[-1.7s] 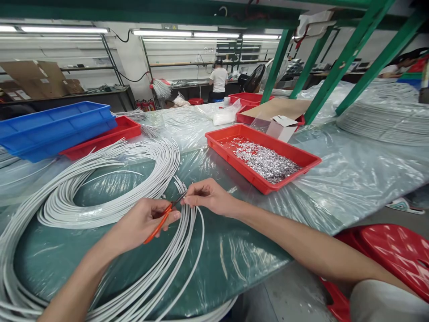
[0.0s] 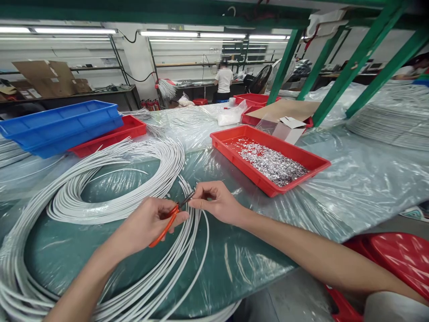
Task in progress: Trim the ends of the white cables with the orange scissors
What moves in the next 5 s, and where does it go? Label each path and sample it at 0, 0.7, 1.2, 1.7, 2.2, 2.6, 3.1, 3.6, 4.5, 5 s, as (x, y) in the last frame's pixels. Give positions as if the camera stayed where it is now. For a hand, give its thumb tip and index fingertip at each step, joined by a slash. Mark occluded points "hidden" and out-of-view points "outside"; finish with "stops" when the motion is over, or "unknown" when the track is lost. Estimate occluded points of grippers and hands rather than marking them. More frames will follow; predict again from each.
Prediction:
orange-handled scissors: (174, 212) (176, 210) (175, 210) (174, 209) (169, 200) (169, 202) (167, 201) (173, 207) stops
left hand: (185, 217)/(168, 227) (186, 215)/(174, 227) (185, 214)/(171, 227) (182, 214)/(163, 222) (186, 205)/(182, 205) (187, 208)/(182, 209) (185, 203)/(176, 213) (187, 210)/(165, 223) (187, 212)/(166, 222) (186, 216)/(173, 226)
right hand: (186, 204)/(198, 206) (185, 201)/(199, 204) (186, 199)/(198, 204) (185, 201)/(199, 202) (184, 210)/(196, 208) (183, 215)/(192, 213) (185, 201)/(187, 212) (191, 189)/(190, 201) (191, 191)/(188, 202) (191, 194)/(189, 205)

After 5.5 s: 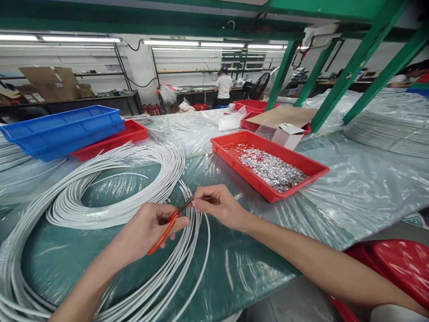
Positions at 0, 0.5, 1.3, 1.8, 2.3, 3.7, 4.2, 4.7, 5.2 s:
orange-handled scissors: (176, 215) (176, 216) (176, 215) (176, 214) (177, 215) (171, 206) (169, 204) (169, 204) (175, 208)
left hand: (186, 222)/(171, 233) (186, 223)/(171, 236) (186, 222)/(167, 231) (186, 221)/(166, 231) (184, 223)/(164, 228) (187, 213)/(171, 229) (184, 206)/(169, 227) (184, 205)/(170, 226) (191, 216)/(181, 221)
right hand: (191, 205)/(193, 210) (190, 205)/(202, 208) (188, 207)/(199, 209) (189, 204)/(198, 209) (190, 207)/(202, 211) (182, 225)/(191, 224) (181, 220)/(185, 213) (181, 221)/(191, 214) (185, 217)/(190, 207)

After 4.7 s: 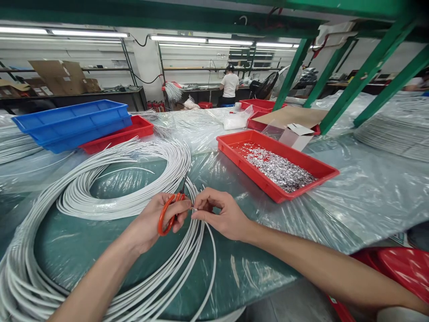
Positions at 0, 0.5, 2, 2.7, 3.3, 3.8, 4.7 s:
orange-handled scissors: (178, 199) (184, 203) (178, 202) (178, 206) (177, 202) (166, 192) (183, 208)
left hand: (193, 201)/(179, 220) (199, 212)/(189, 216) (195, 204)/(192, 211) (195, 211)/(192, 216) (194, 209)/(188, 215) (186, 192)/(177, 208) (196, 214)/(182, 225)
right hand: (190, 215)/(199, 210) (193, 212)/(199, 203) (192, 219)/(200, 208) (190, 214)/(193, 219) (194, 213)/(194, 218) (196, 201)/(197, 208) (202, 194)/(197, 202)

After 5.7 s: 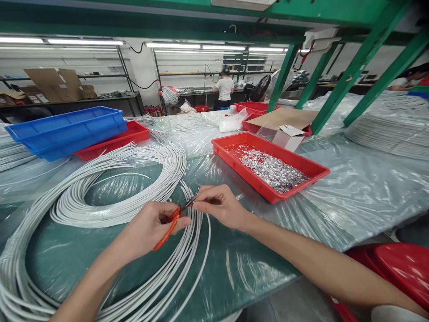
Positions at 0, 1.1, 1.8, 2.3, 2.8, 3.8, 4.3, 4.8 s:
left hand: (186, 222)/(172, 229) (191, 216)/(171, 229) (188, 216)/(164, 224) (187, 218)/(166, 225) (187, 218)/(169, 230) (193, 207)/(188, 211) (195, 212)/(188, 213) (190, 212)/(185, 213)

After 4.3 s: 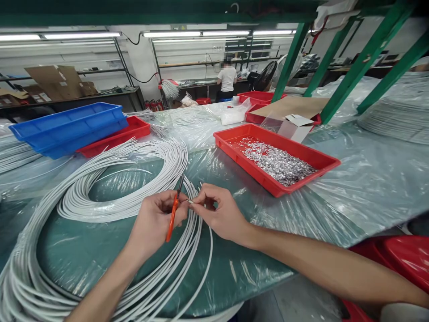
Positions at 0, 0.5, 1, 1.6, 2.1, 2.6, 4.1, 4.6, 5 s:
orange-handled scissors: (176, 204) (172, 203) (171, 203) (173, 204) (170, 203) (174, 204) (159, 191) stops
white cable: (211, 252) (210, 253) (208, 253) (209, 253) (209, 253) (209, 252) (211, 249) (209, 256) outside
left hand: (195, 207)/(189, 207) (190, 207)/(186, 208) (189, 206)/(185, 207) (190, 208)/(183, 210) (188, 207)/(181, 210) (191, 209)/(184, 210) (173, 187)/(162, 205) (174, 189)/(163, 204) (168, 195)/(161, 205)
right hand: (193, 203)/(197, 210) (188, 203)/(189, 208) (187, 203)/(188, 207) (188, 206)/(186, 210) (187, 205)/(185, 209) (187, 205)/(194, 210) (190, 198)/(191, 199) (189, 195)/(186, 185) outside/(330, 321)

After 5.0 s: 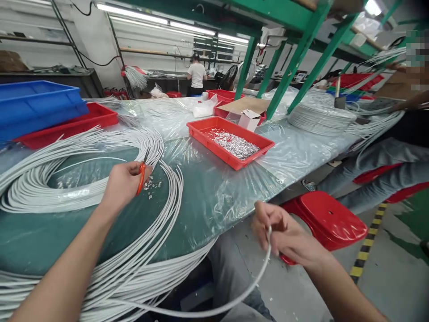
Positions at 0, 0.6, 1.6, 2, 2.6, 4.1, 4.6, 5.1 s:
orange-handled scissors: (143, 169) (148, 175) (146, 174) (152, 173) (156, 177) (156, 180) stops
white cable: hidden hidden (180, 206) (183, 198) (183, 200) stops
left hand: (150, 170)/(143, 180) (154, 173)/(145, 184) (155, 172)/(142, 182) (167, 169)/(154, 182) (172, 177)/(156, 190) (167, 182)/(152, 191) stops
right hand: (260, 229)/(260, 221) (245, 289)/(238, 293) (172, 173)/(168, 171) (172, 157)/(165, 166) (170, 159)/(169, 174) (172, 166)/(173, 177) (169, 167)/(170, 175) (169, 168)/(166, 179)

